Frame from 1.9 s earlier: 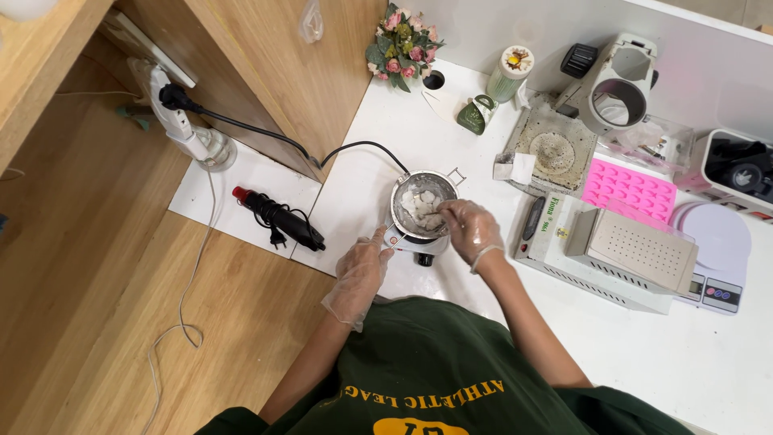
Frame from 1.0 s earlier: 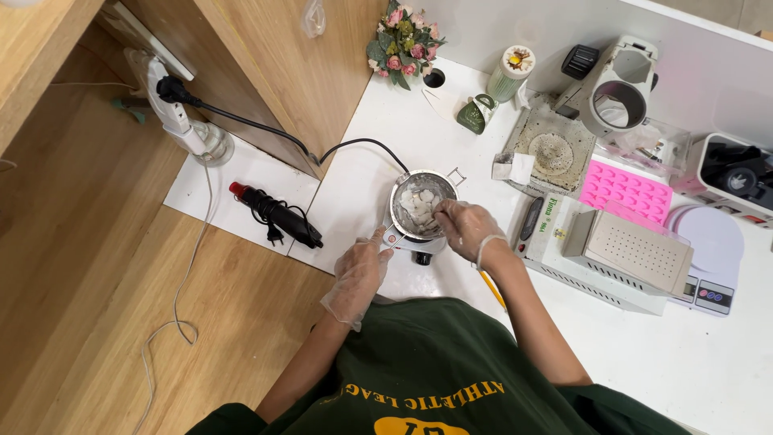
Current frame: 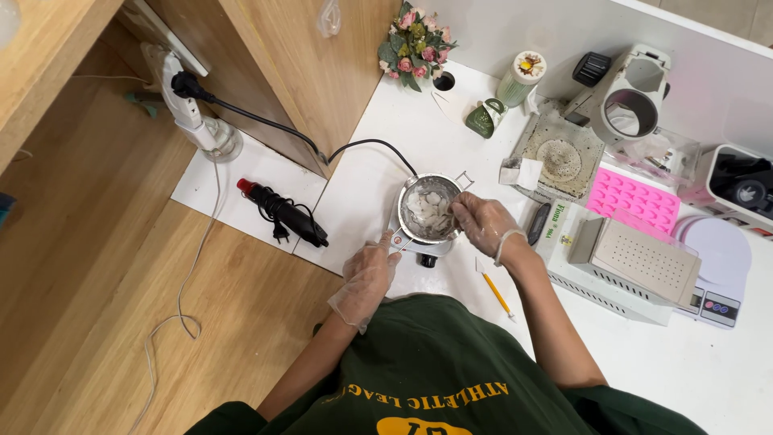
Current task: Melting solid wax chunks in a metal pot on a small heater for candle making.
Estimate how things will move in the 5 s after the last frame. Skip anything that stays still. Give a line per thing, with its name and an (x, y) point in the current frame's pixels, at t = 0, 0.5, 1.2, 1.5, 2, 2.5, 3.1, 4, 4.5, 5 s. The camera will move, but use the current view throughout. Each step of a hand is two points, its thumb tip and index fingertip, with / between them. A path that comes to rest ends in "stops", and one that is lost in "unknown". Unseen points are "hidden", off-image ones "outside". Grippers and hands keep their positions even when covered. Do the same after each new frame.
thin metal stirring spoon: (449, 215) (446, 215) (449, 220) (451, 219) (452, 218) (446, 222) (458, 200) (458, 215) (446, 227) (455, 214)
right hand: (454, 207)/(455, 211) (451, 213)/(453, 217) (450, 218)/(455, 222) (454, 221)/(460, 223) (459, 217)/(460, 219) (451, 220)/(450, 225) (477, 202)/(471, 202) (471, 210)/(465, 211) (454, 231)/(450, 227) (464, 211)/(462, 206)

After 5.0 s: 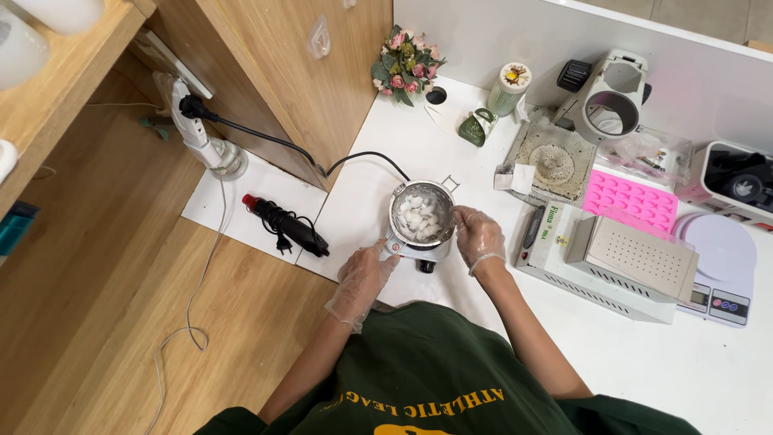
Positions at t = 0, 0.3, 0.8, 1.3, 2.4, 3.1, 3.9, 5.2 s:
thin metal stirring spoon: (449, 217) (450, 223) (457, 218) (458, 224) (426, 198) (430, 198) (428, 198) (434, 194)
left hand: (397, 257)/(380, 240) (395, 260)/(376, 229) (422, 284)/(427, 287) (430, 267)/(428, 266) (381, 270)/(358, 233) (381, 261)/(376, 234) (381, 258)/(376, 234) (386, 264)/(377, 238)
right hand: (457, 214)/(456, 209) (465, 215)/(459, 213) (486, 221)/(475, 220) (487, 227)/(475, 226) (436, 201)/(432, 197) (435, 201)/(432, 197) (434, 201)/(431, 195) (441, 196)/(440, 196)

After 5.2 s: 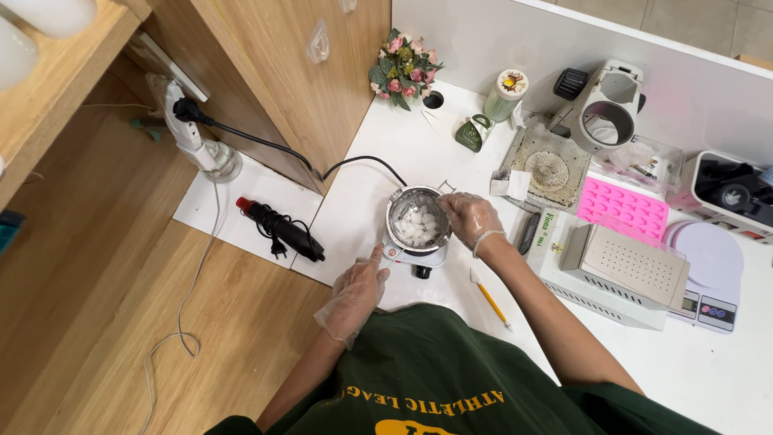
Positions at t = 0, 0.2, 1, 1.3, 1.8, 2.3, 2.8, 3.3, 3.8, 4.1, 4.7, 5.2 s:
thin metal stirring spoon: (435, 202) (434, 201) (443, 199) (447, 219) (442, 206) (439, 207) (446, 210) (444, 202) (447, 210) (450, 217) (447, 234) (425, 244)
right hand: (442, 205)/(441, 204) (440, 206)/(440, 205) (449, 201)/(452, 199) (453, 206)/(460, 211) (454, 202)/(454, 202) (454, 204)/(449, 201) (459, 212)/(455, 209) (467, 204)/(445, 197) (474, 215)/(479, 218) (477, 223)/(484, 231) (462, 238)/(457, 240) (432, 249)/(428, 246)

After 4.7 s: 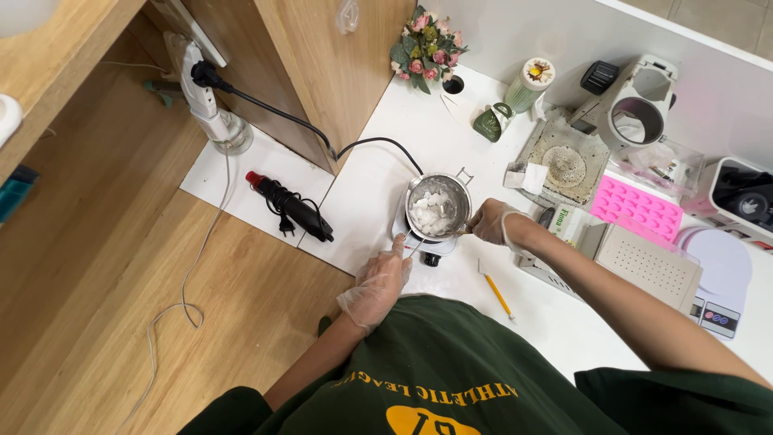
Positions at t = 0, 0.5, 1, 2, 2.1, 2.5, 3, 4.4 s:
thin metal stirring spoon: (459, 225) (435, 233) (452, 216) (433, 220) (439, 227) (440, 227) (436, 220) (460, 218)
right hand: (474, 229)/(469, 231) (443, 239)/(438, 236) (463, 217)/(461, 213) (446, 236)/(440, 229) (451, 231)/(449, 227) (451, 233)/(447, 229) (453, 229)/(450, 223) (472, 210)/(466, 206)

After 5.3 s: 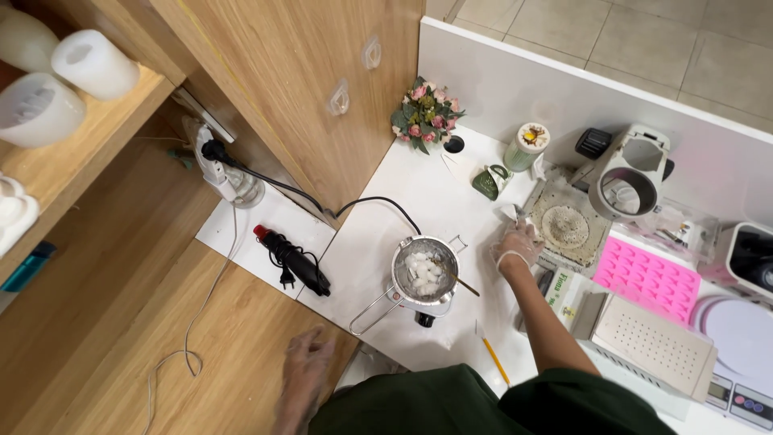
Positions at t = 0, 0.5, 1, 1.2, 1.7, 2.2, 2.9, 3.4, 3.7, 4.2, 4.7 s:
white tissue sheet: (510, 213) (499, 260) (569, 335) (573, 337) hidden hidden hidden hidden hidden hidden hidden
left hand: (330, 341)/(322, 328) (456, 271)/(439, 245) (545, 316)/(559, 308) (550, 283)/(565, 294) (520, 210)/(519, 211) (484, 222)/(482, 219) (534, 209)/(532, 210) (537, 205)/(539, 208) (541, 204)/(534, 202) (546, 206)/(540, 211) (446, 245)/(450, 242)
right hand: (501, 243)/(515, 220) (519, 276)/(513, 263) (553, 327)/(554, 302) (563, 333)/(564, 315) (635, 228)/(645, 204) (580, 190)/(597, 208) (665, 183)/(656, 183) (664, 304)/(656, 298) (660, 314)/(653, 309) stops

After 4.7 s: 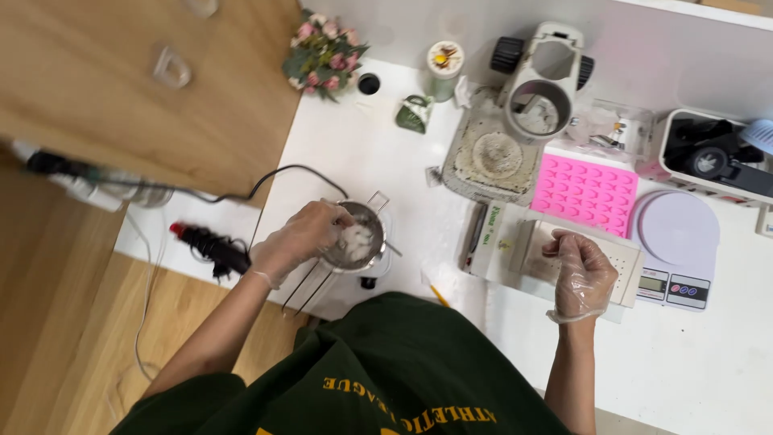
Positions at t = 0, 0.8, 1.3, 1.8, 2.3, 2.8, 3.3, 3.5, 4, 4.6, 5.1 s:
thin metal stirring spoon: (386, 245) (386, 245) (386, 245) (386, 245) (386, 245) (386, 245) (355, 267) (357, 271) (371, 277) (355, 265) (350, 278)
steel melting pot with wire handle: (353, 237) (353, 237) (353, 237) (353, 237) (353, 237) (353, 237) (353, 237) (353, 237) (355, 263) stops
left hand: (340, 232)/(345, 225) (368, 216)/(369, 213) (457, 164)/(460, 153) (466, 156)/(461, 155) (387, 184)/(385, 184) (320, 252)/(313, 253) (280, 311)/(276, 298) (312, 350)/(286, 318) (319, 337)/(304, 313) stops
right hand: (566, 240)/(558, 235) (545, 264)/(537, 259) (554, 250)/(548, 245) (559, 251)/(555, 245) (542, 258)/(539, 254) (393, 278)/(402, 253) (363, 276)/(365, 265) (364, 279)/(363, 270) (385, 274)/(380, 276) (365, 270)/(364, 267) (361, 281)/(360, 277)

